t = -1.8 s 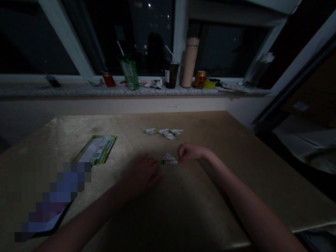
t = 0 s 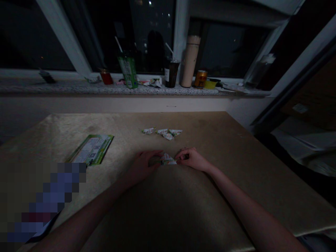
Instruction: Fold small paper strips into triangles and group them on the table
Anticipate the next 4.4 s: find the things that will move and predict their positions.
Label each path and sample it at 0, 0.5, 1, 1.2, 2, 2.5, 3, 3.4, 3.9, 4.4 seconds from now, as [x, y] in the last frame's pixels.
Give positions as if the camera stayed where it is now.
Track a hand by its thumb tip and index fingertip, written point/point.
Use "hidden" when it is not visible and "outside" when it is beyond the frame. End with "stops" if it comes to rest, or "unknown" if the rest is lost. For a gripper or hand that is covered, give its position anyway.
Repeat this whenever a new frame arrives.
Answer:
left hand: [159, 164]/[163, 153] [158, 165]/[163, 155] [156, 164]/[166, 161] [155, 166]/[167, 165] [175, 194]/[175, 170] [177, 196]/[176, 169] [180, 197]/[177, 169] [180, 197]/[177, 169] [180, 194]/[177, 168] [181, 194]/[177, 168]

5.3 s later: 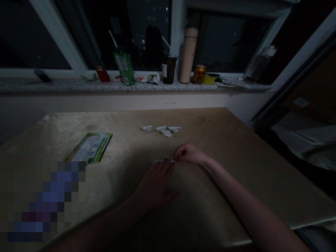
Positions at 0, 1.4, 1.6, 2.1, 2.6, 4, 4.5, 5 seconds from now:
left hand: [179, 192]/[176, 166] [174, 189]/[175, 167] [158, 166]/[160, 162] [153, 162]/[152, 162] [153, 162]/[153, 162] [155, 166]/[154, 165] [156, 165]/[154, 164] [157, 163]/[155, 162]
right hand: [176, 161]/[174, 160] [174, 164]/[175, 161] [173, 164]/[175, 161] [174, 163]/[175, 160] [158, 170]/[157, 162] [160, 170]/[159, 165] [158, 169]/[158, 164] [156, 167]/[159, 162]

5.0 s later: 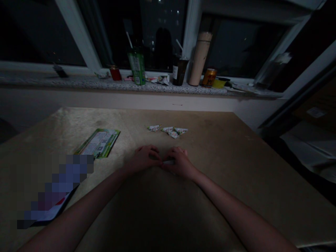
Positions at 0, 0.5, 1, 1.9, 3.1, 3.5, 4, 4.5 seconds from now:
folded green and white printed paper: [168, 163] [169, 165] [170, 167] [170, 168] [168, 161] [167, 162] [166, 155] [165, 157]
left hand: [162, 163]/[160, 162] [161, 162]/[160, 163] [162, 162]/[160, 165] [163, 163]/[160, 165] [157, 154]/[157, 158] [161, 157]/[159, 160] [164, 158]/[162, 158] [167, 166]/[165, 165]
right hand: [161, 167]/[164, 162] [162, 165]/[164, 162] [162, 165]/[164, 165] [164, 163]/[165, 166] [182, 167]/[176, 157] [178, 163]/[178, 161] [176, 157]/[176, 157] [171, 162]/[173, 160]

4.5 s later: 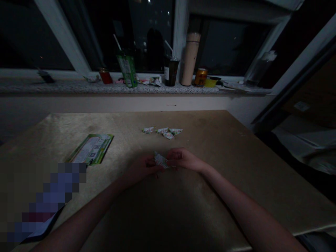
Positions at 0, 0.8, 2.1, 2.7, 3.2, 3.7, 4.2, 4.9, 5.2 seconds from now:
left hand: [163, 168]/[161, 167] [161, 176]/[165, 153] [163, 165]/[169, 156] [158, 165]/[162, 149] [158, 163]/[162, 147] [156, 163]/[161, 158] [157, 164]/[162, 162] [159, 156]/[162, 159] [159, 157]/[163, 158]
right hand: [167, 164]/[168, 162] [159, 173]/[162, 158] [159, 172]/[163, 157] [164, 166]/[163, 155] [168, 163]/[162, 154] [171, 164]/[163, 159] [167, 164]/[163, 159] [167, 159]/[167, 155] [167, 155]/[166, 156]

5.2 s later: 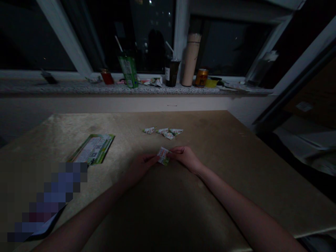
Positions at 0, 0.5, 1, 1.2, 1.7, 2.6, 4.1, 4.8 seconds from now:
folded green and white printed paper: [163, 156] [163, 156] [165, 162] [166, 165] [168, 168] [168, 167] [163, 160] [164, 162]
left hand: [160, 157]/[163, 158] [161, 157]/[164, 161] [164, 160]/[164, 171] [165, 163]/[165, 172] [166, 165]/[164, 175] [164, 163]/[163, 173] [165, 163]/[164, 165] [166, 168]/[163, 176]
right hand: [167, 155]/[167, 156] [168, 155]/[168, 158] [162, 159]/[165, 162] [164, 159]/[166, 161] [164, 159]/[169, 164] [165, 158]/[168, 161] [170, 159]/[171, 163] [166, 159]/[166, 163]

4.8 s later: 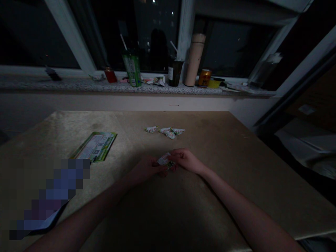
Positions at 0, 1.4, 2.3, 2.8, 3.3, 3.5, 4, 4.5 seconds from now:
left hand: [168, 167]/[165, 175] [164, 158]/[166, 160] [163, 160]/[165, 161] [163, 158]/[164, 159] [163, 157]/[163, 165] [164, 157]/[164, 166] [167, 164]/[166, 158] [165, 174]/[167, 166]
right hand: [168, 158]/[168, 162] [166, 170]/[170, 172] [163, 177]/[168, 179] [162, 168]/[167, 172] [167, 157]/[170, 162] [167, 157]/[171, 161] [171, 164]/[173, 162] [176, 165]/[171, 162]

